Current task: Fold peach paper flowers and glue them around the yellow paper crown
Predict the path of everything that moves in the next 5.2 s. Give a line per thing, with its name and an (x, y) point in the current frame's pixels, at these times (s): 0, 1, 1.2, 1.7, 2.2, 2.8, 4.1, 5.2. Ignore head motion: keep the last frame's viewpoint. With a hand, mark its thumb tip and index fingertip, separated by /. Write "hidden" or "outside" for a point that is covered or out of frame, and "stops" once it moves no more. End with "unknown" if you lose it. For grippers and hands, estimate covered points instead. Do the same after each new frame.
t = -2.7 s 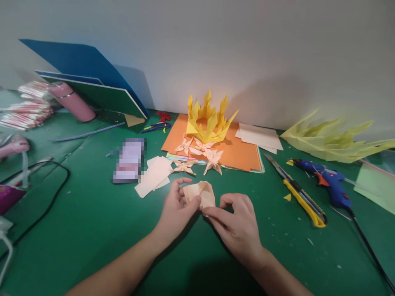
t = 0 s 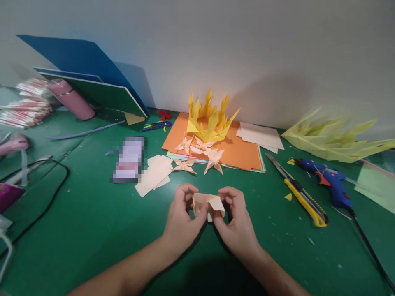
folded peach origami paper: (207, 204) (202, 197) (201, 201) (207, 209) (210, 210) (213, 216) (205, 198) (209, 206)
left hand: (205, 205)/(195, 194) (209, 200)/(193, 186) (208, 205)/(197, 184) (207, 197)/(198, 197) (206, 194)/(197, 199) (205, 201)/(200, 206) (202, 198)/(202, 190) (205, 200)/(208, 189)
right hand: (216, 207)/(218, 193) (213, 201)/(217, 215) (212, 203)/(218, 219) (218, 198)/(218, 206) (219, 197)/(217, 204) (221, 200)/(215, 205) (214, 203)/(208, 196) (217, 203)/(211, 200)

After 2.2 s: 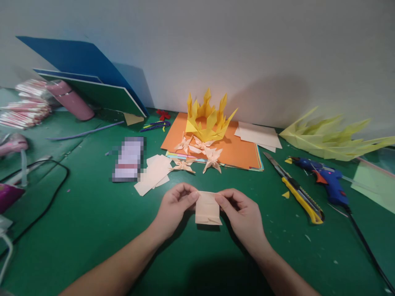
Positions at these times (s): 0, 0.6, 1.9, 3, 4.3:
folded peach origami paper: (208, 208) (212, 214) (204, 197) (208, 204) (208, 208)
left hand: (204, 193)/(196, 198) (203, 200)/(198, 205) (201, 196)/(200, 189) (204, 199)/(206, 188) (209, 205)/(201, 194)
right hand: (217, 196)/(215, 202) (220, 198)/(213, 204) (212, 202)/(207, 195) (215, 202)/(210, 199) (216, 200)/(214, 201)

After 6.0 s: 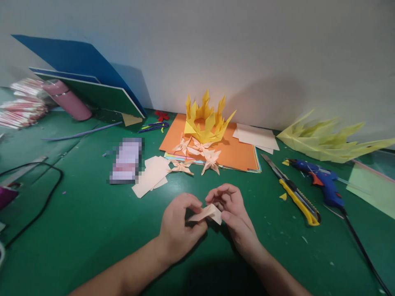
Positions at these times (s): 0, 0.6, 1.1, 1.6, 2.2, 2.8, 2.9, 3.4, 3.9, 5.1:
folded peach origami paper: (208, 213) (212, 221) (203, 205) (207, 211) (208, 210) (208, 209) (207, 211) (200, 201) (200, 198) (199, 194)
left hand: (199, 214)/(200, 209) (211, 220)/(210, 230) (197, 205)/(191, 195) (199, 210)/(199, 201) (199, 211)/(197, 202) (203, 209)/(198, 200) (204, 208)/(200, 197) (201, 196)/(200, 194) (200, 193)/(192, 188) (199, 197)/(196, 188)
right hand: (221, 210)/(218, 194) (216, 207)/(220, 196) (208, 210)/(208, 204) (212, 206)/(212, 209) (214, 207)/(219, 201) (216, 204)/(221, 196) (215, 204)/(220, 192) (213, 205)/(204, 195) (214, 200)/(212, 206) (211, 206)/(202, 206)

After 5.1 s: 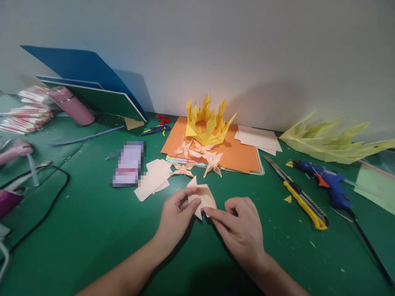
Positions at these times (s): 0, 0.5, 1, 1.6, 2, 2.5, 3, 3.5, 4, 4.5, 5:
left hand: (202, 200)/(199, 191) (205, 203)/(200, 195) (205, 205)/(200, 195) (206, 204)/(201, 195) (205, 204)/(201, 196) (203, 201)/(195, 192) (211, 217)/(205, 193) (207, 204)/(204, 196) (206, 203)/(202, 193) (207, 205)/(203, 195) (209, 206)/(204, 197)
right hand: (214, 209)/(205, 209) (212, 215)/(203, 216) (211, 216)/(200, 217) (217, 208)/(207, 210) (215, 210)/(211, 217) (220, 203)/(215, 198) (211, 204)/(216, 214) (210, 205)/(217, 219) (213, 204)/(212, 217) (210, 205)/(213, 219) (209, 206)/(213, 220)

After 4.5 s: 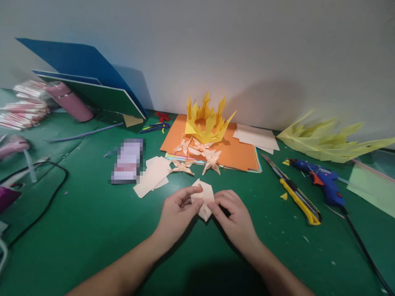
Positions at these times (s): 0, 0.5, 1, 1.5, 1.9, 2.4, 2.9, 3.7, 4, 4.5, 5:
folded peach origami paper: (203, 200) (204, 199) (204, 199) (200, 202) (199, 202) (199, 201) (198, 203) (203, 216) (204, 213) (203, 196) (207, 201)
left hand: (206, 202)/(201, 192) (207, 203)/(202, 194) (212, 205)/(202, 195) (206, 199)/(184, 191) (204, 199)/(194, 188) (204, 198)/(196, 189) (204, 199)/(195, 192) (210, 214)/(203, 191) (206, 217)/(204, 193) (198, 196)/(195, 195) (202, 201)/(199, 196)
right hand: (208, 201)/(211, 215) (207, 203)/(211, 216) (207, 203)/(220, 218) (204, 206)/(211, 218) (204, 206)/(214, 223) (202, 209)/(214, 225) (199, 212)/(210, 228) (209, 202)/(210, 212) (211, 199)/(209, 205) (214, 196)/(220, 184) (211, 199)/(214, 200)

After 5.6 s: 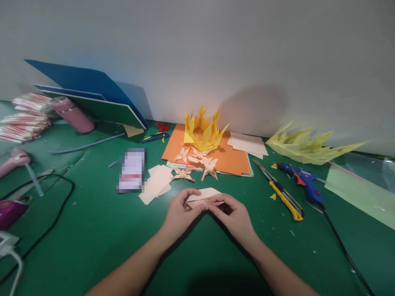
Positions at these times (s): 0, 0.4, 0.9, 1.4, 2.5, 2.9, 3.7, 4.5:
folded peach origami paper: (206, 198) (206, 200) (206, 203) (207, 204) (207, 204) (205, 202) (202, 203) (202, 217)
left hand: (207, 205)/(199, 196) (206, 206)/(207, 201) (206, 207)/(208, 202) (207, 207)/(208, 204) (207, 208)/(207, 204) (207, 206)/(205, 202) (202, 205)/(200, 200) (196, 215)/(199, 223)
right hand: (208, 205)/(208, 206) (207, 206)/(206, 208) (209, 208)/(208, 209) (210, 208)/(209, 212) (209, 207)/(209, 209) (209, 205)/(210, 208) (210, 205)/(219, 197) (208, 223)/(203, 223)

